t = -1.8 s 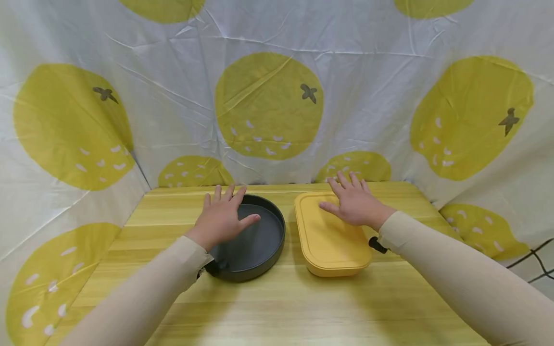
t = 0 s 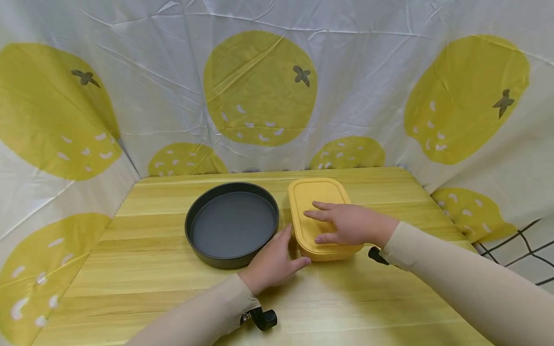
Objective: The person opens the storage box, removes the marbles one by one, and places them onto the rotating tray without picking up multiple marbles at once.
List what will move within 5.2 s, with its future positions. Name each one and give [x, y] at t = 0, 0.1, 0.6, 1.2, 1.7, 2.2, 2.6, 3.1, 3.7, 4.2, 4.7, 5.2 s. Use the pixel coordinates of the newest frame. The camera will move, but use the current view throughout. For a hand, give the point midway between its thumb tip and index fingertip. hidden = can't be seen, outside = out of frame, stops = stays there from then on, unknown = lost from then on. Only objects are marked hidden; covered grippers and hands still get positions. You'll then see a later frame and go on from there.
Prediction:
yellow storage box lid: [324, 215] [324, 215] [323, 214] [324, 214] [324, 214] [325, 213] [324, 211] [326, 209] [329, 197] [334, 186] [345, 187] [361, 199]
right hand: [316, 228] [314, 234] [314, 244] [311, 246] [311, 245] [312, 243] [316, 241] [319, 236] [334, 220] [346, 206] [356, 198] [374, 196]

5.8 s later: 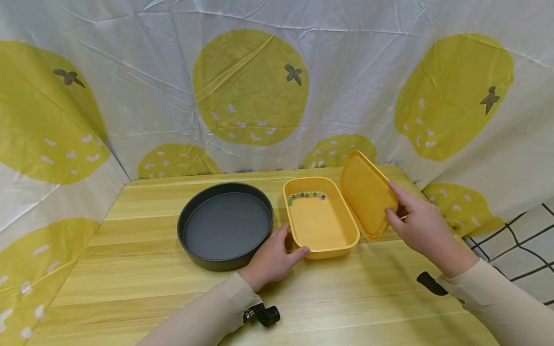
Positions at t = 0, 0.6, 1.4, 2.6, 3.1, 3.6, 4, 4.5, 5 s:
yellow storage box lid: [368, 194] [375, 196] [381, 199] [383, 206] [377, 212] stops
left hand: [305, 234] [306, 234] [305, 234] [305, 234] [305, 234] [305, 234] [285, 227] [217, 210] [192, 209]
right hand: [394, 196] [410, 204] [416, 208] [423, 223] [427, 225] [421, 216] [399, 197] [359, 180] [324, 178]

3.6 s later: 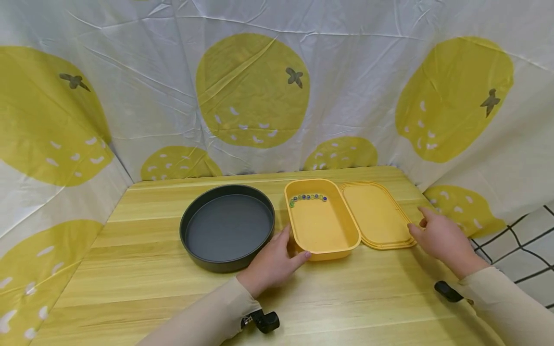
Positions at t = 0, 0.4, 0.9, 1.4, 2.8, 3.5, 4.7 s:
green glass marble: [292, 205] [292, 205] [292, 205] [292, 205] [292, 205] [292, 204] [289, 189]
left hand: [307, 236] [286, 229] [219, 212] [194, 211] [201, 216] [198, 219] unknown
right hand: [422, 218] [400, 198] [360, 182] [325, 180] [298, 206] [297, 207] [293, 191]

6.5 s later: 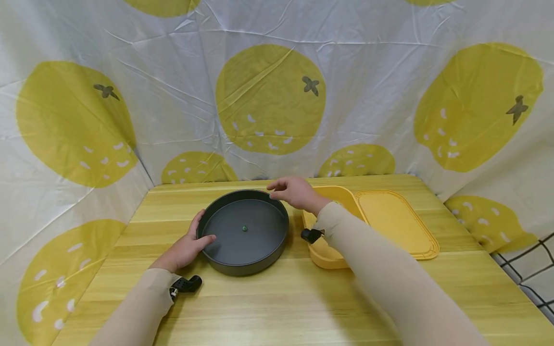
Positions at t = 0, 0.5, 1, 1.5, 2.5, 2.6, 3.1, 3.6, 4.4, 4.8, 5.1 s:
green glass marble: [307, 207] [307, 207] [307, 208] [307, 208] [306, 199] [306, 196] [301, 189] [286, 187] [256, 194] [247, 198] [243, 200]
right hand: [274, 194] [307, 191] [312, 206] [313, 211] [310, 201] [311, 199] [305, 191] [291, 188] [263, 196] [255, 200] [252, 201]

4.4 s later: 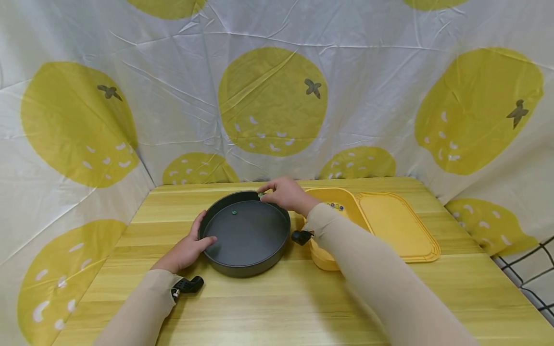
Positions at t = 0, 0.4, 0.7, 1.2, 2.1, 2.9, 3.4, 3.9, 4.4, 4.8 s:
green glass marble: [261, 195] [253, 199] [250, 200] [236, 205] stops
right hand: [265, 197] [256, 201] [254, 202] [268, 194] [315, 201] [317, 208] [316, 212] [316, 212] [316, 211] [317, 204]

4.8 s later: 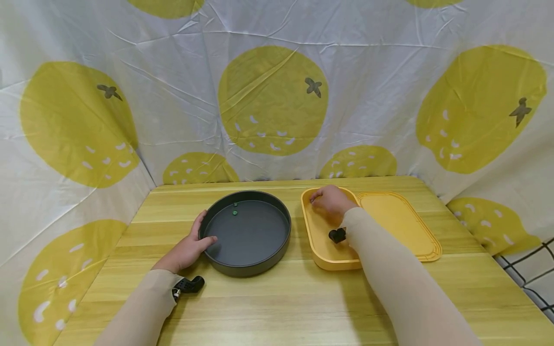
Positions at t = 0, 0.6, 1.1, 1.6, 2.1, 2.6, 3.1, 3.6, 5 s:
blue glass marble: [313, 202] [302, 190] [286, 187] [267, 192] [256, 198] [248, 218] stops
right hand: [317, 203] [307, 189] [292, 187] [273, 193] [262, 199] [266, 196] [297, 190] [318, 198] [322, 209]

